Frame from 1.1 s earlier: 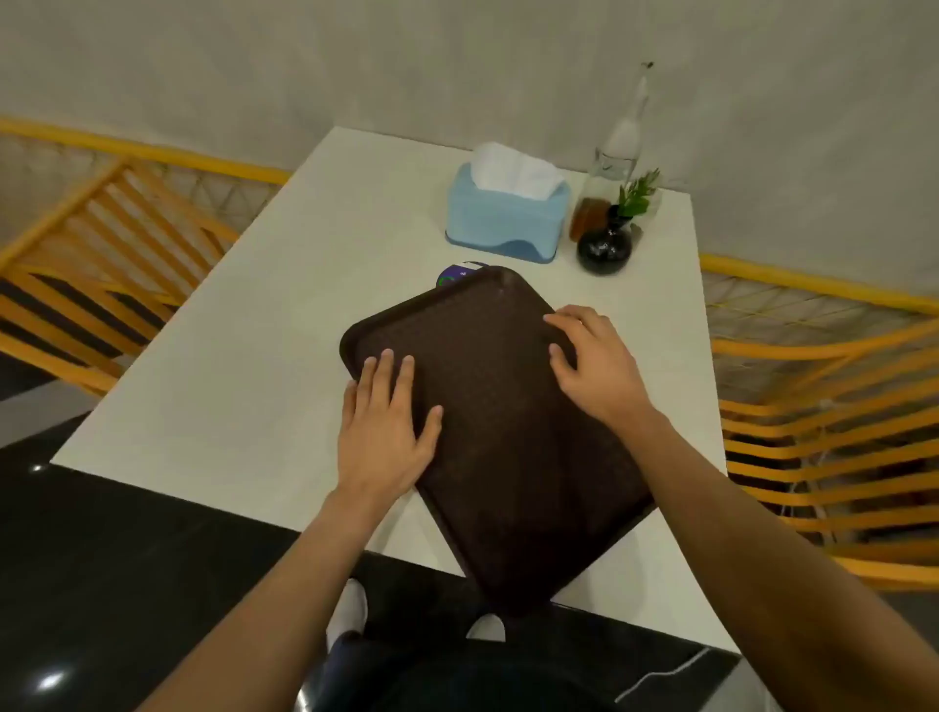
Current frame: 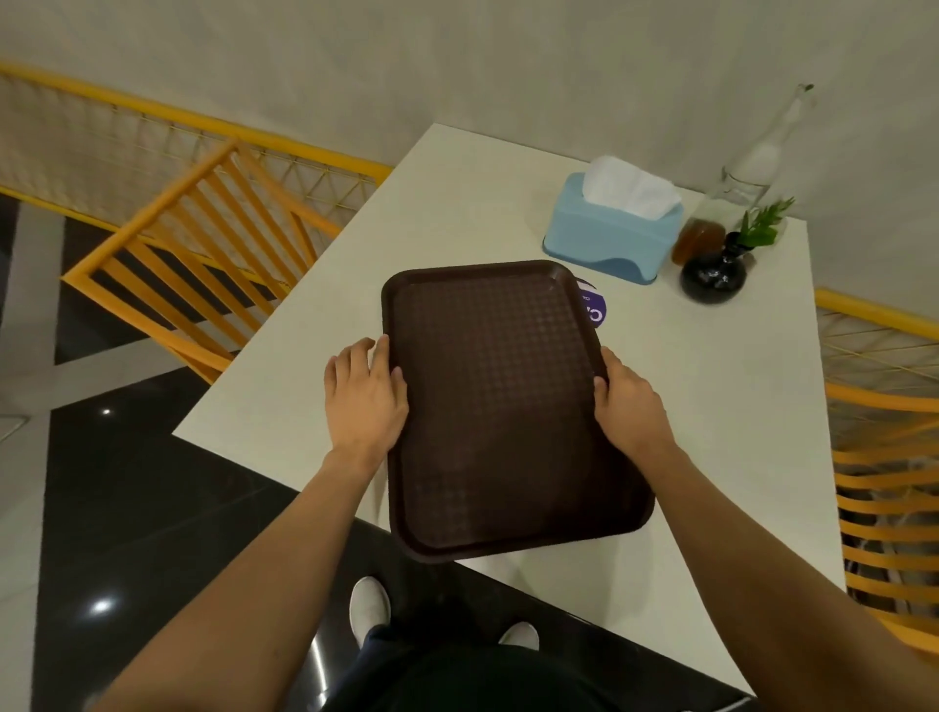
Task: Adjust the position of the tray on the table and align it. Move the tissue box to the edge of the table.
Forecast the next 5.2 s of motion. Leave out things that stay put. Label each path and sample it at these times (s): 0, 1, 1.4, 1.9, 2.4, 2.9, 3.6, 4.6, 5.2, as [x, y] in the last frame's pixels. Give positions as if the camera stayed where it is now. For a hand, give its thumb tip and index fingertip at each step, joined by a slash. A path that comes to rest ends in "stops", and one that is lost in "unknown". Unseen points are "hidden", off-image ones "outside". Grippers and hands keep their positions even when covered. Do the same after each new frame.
dark brown tray: [502, 399] [419, 340] [401, 317] [403, 335] [401, 321] [396, 329] [395, 331] [400, 308] [400, 308]
left hand: [395, 371]/[379, 346] [310, 341]/[315, 312] [299, 314]/[301, 281] [308, 335]/[307, 293] [311, 321]/[308, 281] [305, 326]/[302, 286] [304, 328]/[301, 287] [514, 227]/[500, 180] [582, 230]/[562, 184]
right hand: [594, 377]/[600, 350] [480, 371]/[528, 345] [459, 342]/[505, 318] [458, 383]/[509, 363] [454, 364]/[503, 341] [451, 372]/[499, 349] [450, 372]/[500, 348] [608, 252]/[634, 237] [623, 235]/[672, 210]

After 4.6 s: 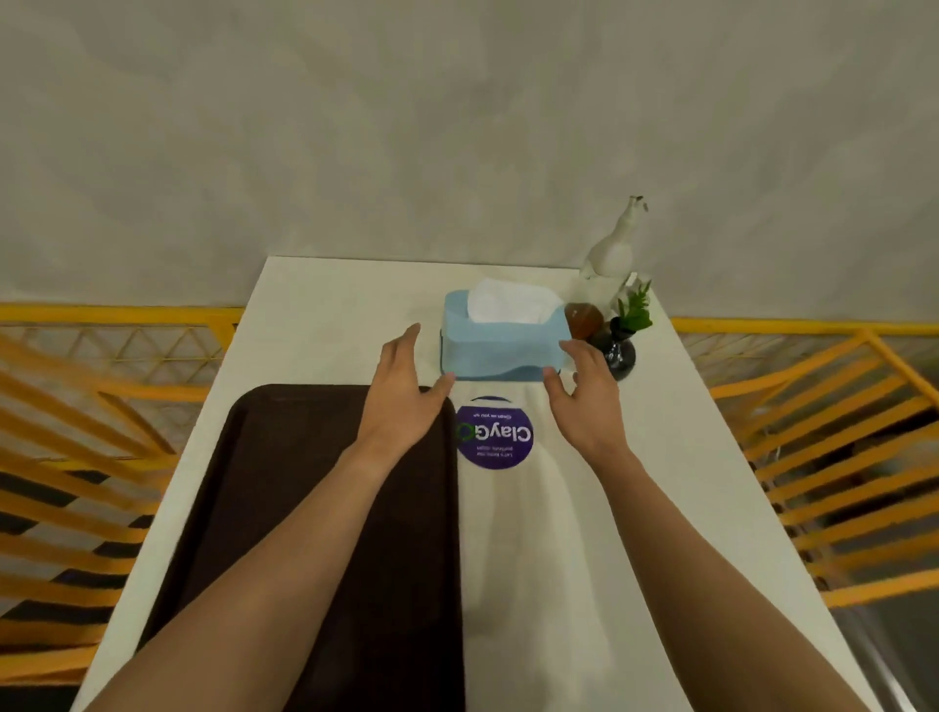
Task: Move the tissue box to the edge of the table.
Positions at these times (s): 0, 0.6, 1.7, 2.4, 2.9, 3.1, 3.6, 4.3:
light blue tissue box: [506, 333] [514, 312] [468, 288] [319, 265] [305, 251] [309, 253] [320, 247] [321, 246]
left hand: [452, 373]/[415, 326] [502, 340]/[461, 298] [452, 312]/[421, 271] [296, 290]/[266, 242] [282, 271]/[256, 232] [287, 271]/[263, 236] [296, 278]/[267, 238] [291, 283]/[266, 258]
right hand: [549, 366]/[562, 342] [541, 334]/[570, 298] [498, 308]/[523, 279] [347, 283]/[385, 254] [328, 265]/[362, 240] [332, 264]/[363, 241] [336, 266]/[368, 239] [340, 266]/[371, 242]

